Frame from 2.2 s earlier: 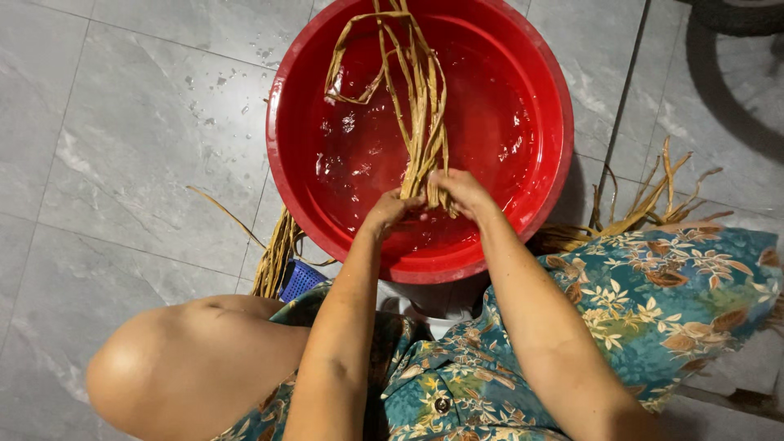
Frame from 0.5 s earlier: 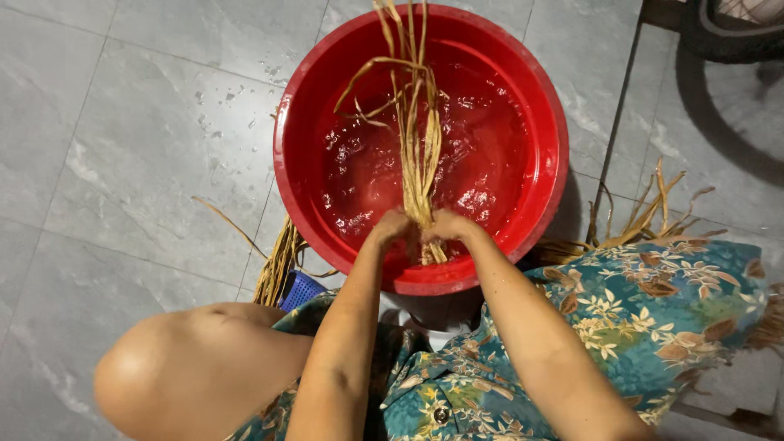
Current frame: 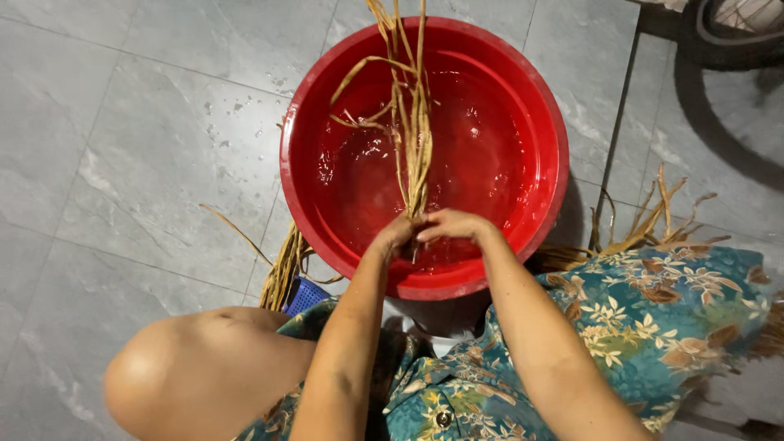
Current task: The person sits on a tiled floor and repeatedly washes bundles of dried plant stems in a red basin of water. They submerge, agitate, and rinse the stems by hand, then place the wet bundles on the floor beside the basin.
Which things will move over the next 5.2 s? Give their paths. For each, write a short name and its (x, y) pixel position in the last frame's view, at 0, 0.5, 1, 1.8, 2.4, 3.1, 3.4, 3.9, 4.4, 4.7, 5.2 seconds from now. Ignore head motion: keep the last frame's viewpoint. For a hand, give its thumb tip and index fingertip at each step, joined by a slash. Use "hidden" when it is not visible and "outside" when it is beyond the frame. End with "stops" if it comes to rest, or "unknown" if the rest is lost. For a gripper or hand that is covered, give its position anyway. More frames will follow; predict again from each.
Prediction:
bundle of dried plant stems: (413, 135) (442, 148) (421, 167) (423, 193) (444, 160) (419, 160) (411, 140) (410, 136) (421, 140) (405, 147) (557, 137)
left hand: (428, 210)/(433, 215) (460, 241)/(450, 259) (353, 245)/(360, 247) (342, 261)/(348, 264) (438, 272)/(425, 284) (438, 258)/(425, 265) (389, 199)/(386, 204) (423, 207)/(427, 219) (436, 209)/(427, 202) (398, 193)/(406, 194) (380, 148)/(385, 144)
right hand: (418, 233)/(412, 226) (437, 191)/(436, 193) (514, 130)/(481, 141) (527, 136)/(507, 139) (441, 167)/(434, 179) (416, 191)/(413, 195) (457, 154)/(445, 163) (420, 208)/(417, 215) (411, 251)/(407, 251) (421, 237)/(420, 233) (727, 136)/(713, 136)

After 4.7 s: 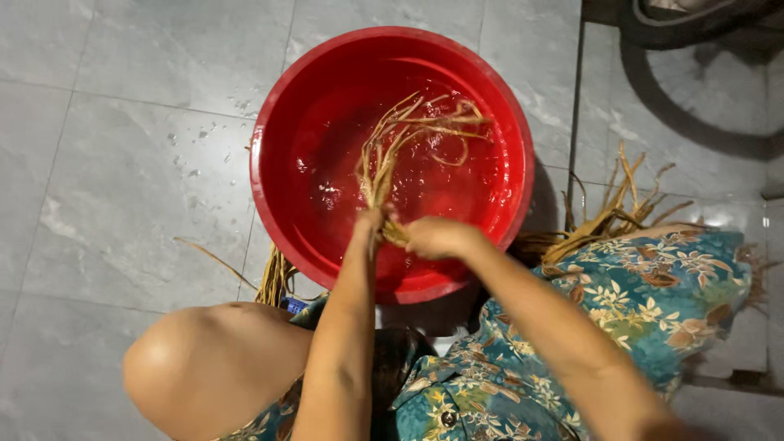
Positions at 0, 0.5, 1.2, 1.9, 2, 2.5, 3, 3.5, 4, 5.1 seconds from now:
bundle of dried plant stems: (385, 159) (531, 134) outside hidden hidden hidden hidden hidden hidden hidden
bundle of dried plant stems: (276, 273) (276, 273) (276, 273) (276, 273) (276, 273) (281, 282) (269, 261) (65, 196) (210, 86) (364, 156)
left hand: (383, 205)/(391, 205) (361, 163)/(364, 159) (334, 173)/(336, 171) (209, 153)/(202, 142) (181, 183)/(170, 175) (315, 272)/(284, 262) (287, 255)/(276, 256) (124, 196)/(114, 194) (225, 41)/(238, 33) (388, 201)/(383, 199)
right hand: (412, 247)/(411, 242) (688, 118)/(674, 119) (753, 301)/(757, 300) (671, 240)/(683, 235) (653, 174)/(662, 163) (514, 167)/(508, 137) (517, 174)/(509, 144) (492, 167)/(482, 137) (561, 98)/(554, 73) (395, 219)/(407, 185)

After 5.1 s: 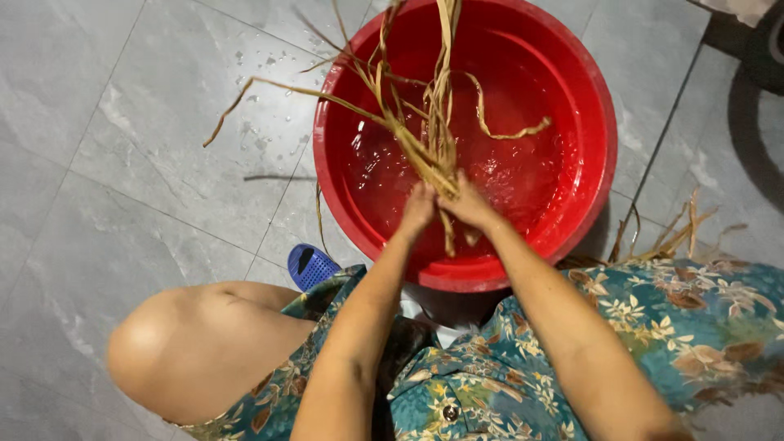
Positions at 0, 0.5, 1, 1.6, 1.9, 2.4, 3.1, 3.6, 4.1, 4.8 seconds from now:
bundle of dried plant stems: (429, 129) (447, 134) (430, 146) (415, 139) (424, 133) (420, 142) (420, 142) (422, 143) (427, 138) (436, 123)
single dried plant stem: (320, 218) (320, 218) (320, 218) (320, 218) (308, 185) (283, 145) (344, 21) hidden hidden hidden
left hand: (433, 181)/(428, 178) (299, 126)/(310, 120) (333, 227)/(323, 225) (343, 223)/(335, 214) (350, 213)/(335, 207) (291, 161)/(287, 144) (318, 43)/(333, 12) (408, 167)/(401, 169) (417, 167)/(435, 186) (442, 181)/(458, 182)
right hand: (436, 201)/(457, 170) (447, 193)/(464, 179) (448, 218)/(454, 211) (427, 205)/(455, 175) (435, 194)/(451, 173) (463, 165)/(470, 154) (514, 138)/(527, 122) (444, 183)/(444, 188) (417, 188)/(418, 183) (453, 176)/(452, 164)

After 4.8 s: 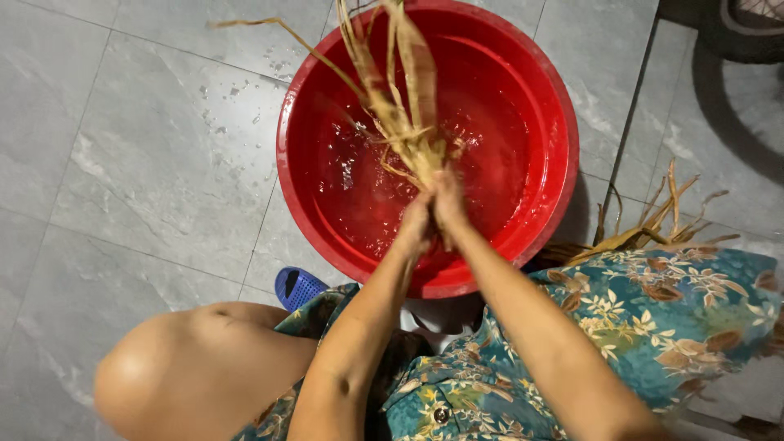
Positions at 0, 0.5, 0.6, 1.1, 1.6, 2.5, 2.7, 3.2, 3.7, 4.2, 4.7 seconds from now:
bundle of dried plant stems: (410, 129) (418, 131) (423, 134) (449, 133) (385, 144) (409, 144) (446, 149) (414, 152) (391, 171) (417, 189) (442, 184)
left hand: (424, 185)/(441, 184) (428, 184)/(442, 183) (431, 183)/(443, 182) (445, 227)/(443, 196) (401, 163)/(419, 157) (432, 188)/(414, 183) (449, 220)/(445, 211) (394, 160)/(423, 165) (391, 171)/(427, 174) (437, 194)/(432, 197) (424, 174)/(426, 199)
right hand: (434, 179)/(433, 167) (435, 169)/(437, 159) (439, 169)/(446, 160) (444, 165)/(442, 168) (402, 175)/(400, 164) (450, 156)/(448, 157) (431, 168)/(443, 167) (397, 178)/(399, 191) (390, 190)/(387, 175) (462, 151)/(463, 158) (433, 172)/(434, 174)

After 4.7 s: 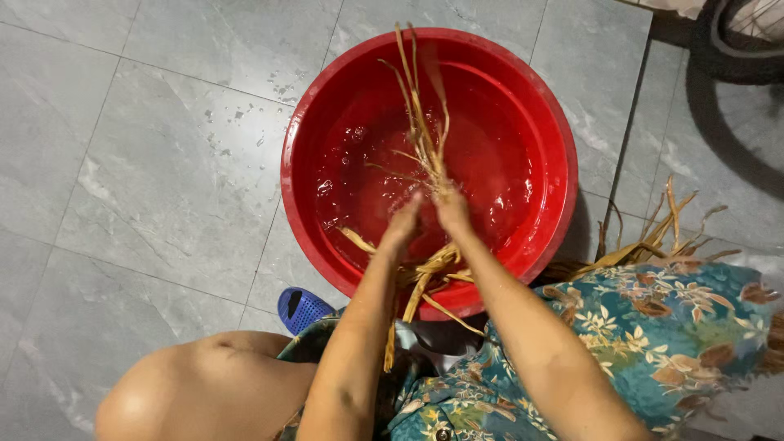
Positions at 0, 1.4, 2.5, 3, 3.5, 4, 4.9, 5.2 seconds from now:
bundle of dried plant stems: (441, 196) (414, 247) (401, 173) (372, 166) (378, 160) (409, 180) stops
left hand: (424, 186)/(426, 212) (460, 240)/(461, 237) (406, 207)/(396, 223) (397, 186)/(412, 179) (397, 176)/(415, 181) (403, 202)/(381, 211) (388, 219)/(386, 224) (421, 234)/(424, 239)
right hand: (432, 184)/(433, 186) (425, 195)/(426, 185) (404, 206)/(405, 202) (366, 200)/(374, 174) (386, 194)/(393, 177) (448, 204)/(465, 206) (451, 211)/(457, 205) (431, 231)/(431, 227)

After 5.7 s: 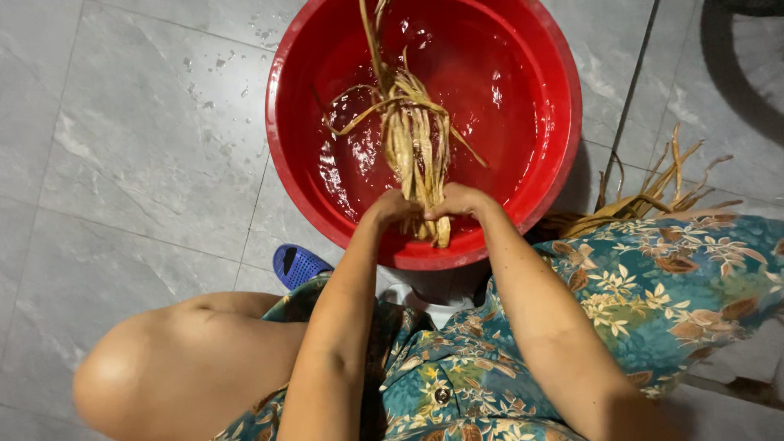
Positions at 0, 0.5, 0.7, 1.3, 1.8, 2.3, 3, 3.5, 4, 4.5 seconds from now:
bundle of dried plant stems: (414, 137) (411, 134) (411, 127) (403, 112) (382, 103) (407, 102) (367, 80) (378, 75) (365, 13) (370, 17)
left hand: (421, 205)/(415, 207) (423, 210)/(428, 210) (420, 178)/(423, 176) (422, 176)/(418, 177) (382, 167)/(381, 177) (393, 171)/(395, 171) (303, 156)/(306, 144) (308, 140)/(321, 110) (327, 82)/(335, 82) (384, 93)/(387, 75)
right hand: (423, 216)/(421, 202) (427, 224)/(422, 213) (422, 191)/(422, 184) (470, 113)/(479, 96) (528, 81)/(519, 84) (545, 90)/(589, 56) (455, 87)/(461, 68) (490, 45)/(496, 37) (541, 56)/(552, 38) (407, 126)/(404, 133)

